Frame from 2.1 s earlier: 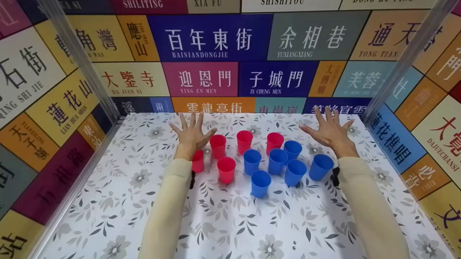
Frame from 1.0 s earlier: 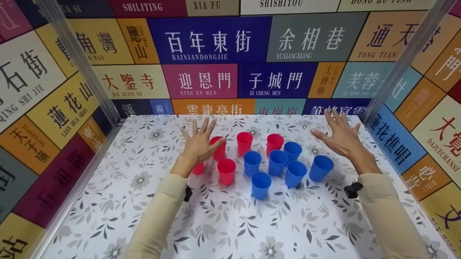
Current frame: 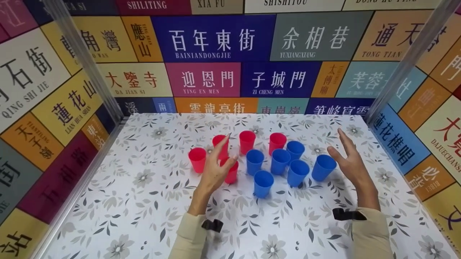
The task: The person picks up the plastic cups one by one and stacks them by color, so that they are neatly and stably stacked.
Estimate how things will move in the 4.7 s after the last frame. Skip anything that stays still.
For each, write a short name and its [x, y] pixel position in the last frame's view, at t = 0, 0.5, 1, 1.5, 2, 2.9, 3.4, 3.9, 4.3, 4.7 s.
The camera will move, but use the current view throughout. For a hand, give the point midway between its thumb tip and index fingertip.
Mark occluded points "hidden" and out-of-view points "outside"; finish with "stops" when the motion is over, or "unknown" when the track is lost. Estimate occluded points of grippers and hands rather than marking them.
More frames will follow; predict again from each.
blue plastic cup: [263, 183] [263, 183] [263, 183] [263, 183] [263, 183] [264, 184] [265, 183] [274, 177] [289, 166] [300, 157]
left hand: [237, 141] [249, 151] [262, 161] [269, 168] [269, 171] [272, 175] [272, 174] [280, 168] [296, 157] [308, 147]
right hand: [339, 135] [341, 146] [333, 155] [330, 157] stops

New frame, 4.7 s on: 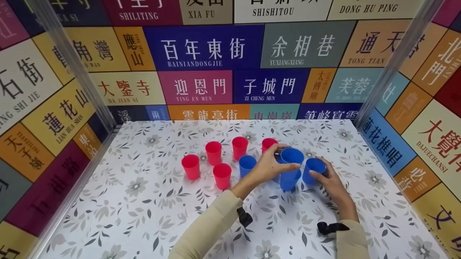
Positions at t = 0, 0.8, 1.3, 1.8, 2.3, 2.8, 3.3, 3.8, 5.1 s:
blue plastic cup: [291, 162] [308, 149] [314, 148] [318, 154] [317, 166] stops
left hand: [298, 151] [314, 138] [321, 138] [326, 144] [326, 146] [316, 137] [300, 139] [290, 155] [292, 174]

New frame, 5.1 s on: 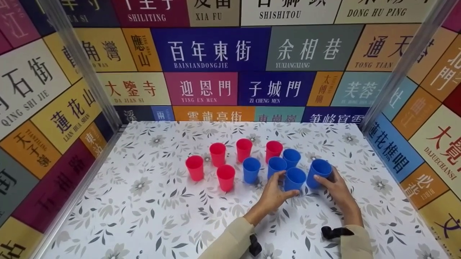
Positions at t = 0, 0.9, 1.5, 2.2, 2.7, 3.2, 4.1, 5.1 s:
blue plastic cup: [294, 180] [300, 181] [305, 176] [312, 161] [317, 154] [322, 152] [322, 168] [322, 168]
left hand: [296, 177] [306, 173] [311, 168] [320, 152] [325, 144] [330, 143] [316, 145] [263, 143]

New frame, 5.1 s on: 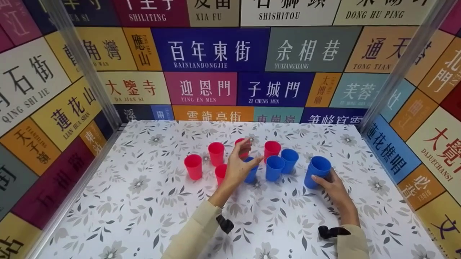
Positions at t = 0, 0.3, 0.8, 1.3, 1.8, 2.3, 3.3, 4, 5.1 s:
blue plastic cup: [251, 170] [251, 170] [251, 170] [249, 169] [249, 169] [249, 169] [262, 162] [276, 152] [316, 143]
left hand: [261, 143] [255, 149] [256, 153] [256, 156] [255, 156] [254, 159] [268, 153] [282, 143] [322, 134]

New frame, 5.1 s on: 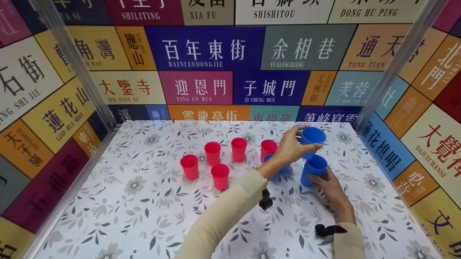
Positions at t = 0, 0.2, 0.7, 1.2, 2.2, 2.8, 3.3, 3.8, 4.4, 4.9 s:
blue plastic cup: [312, 142] [317, 142] [322, 148] [317, 163] stops
left hand: [318, 132] [323, 133] [328, 139] [321, 140] [285, 141] [279, 150] [275, 155] stops

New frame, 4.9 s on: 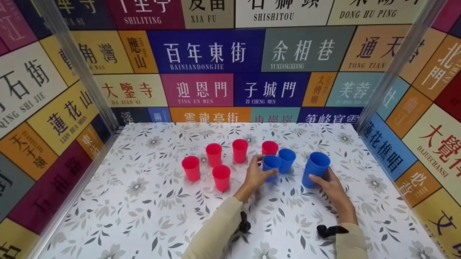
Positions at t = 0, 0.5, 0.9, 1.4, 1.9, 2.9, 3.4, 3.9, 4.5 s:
blue plastic cup: [271, 167] [272, 167] [277, 163] [284, 158] [293, 153] [321, 141] [324, 152] [320, 161] [320, 161]
left hand: [276, 159] [277, 159] [282, 156] [288, 151] [298, 144] [326, 132] [330, 136] [313, 134] [295, 146]

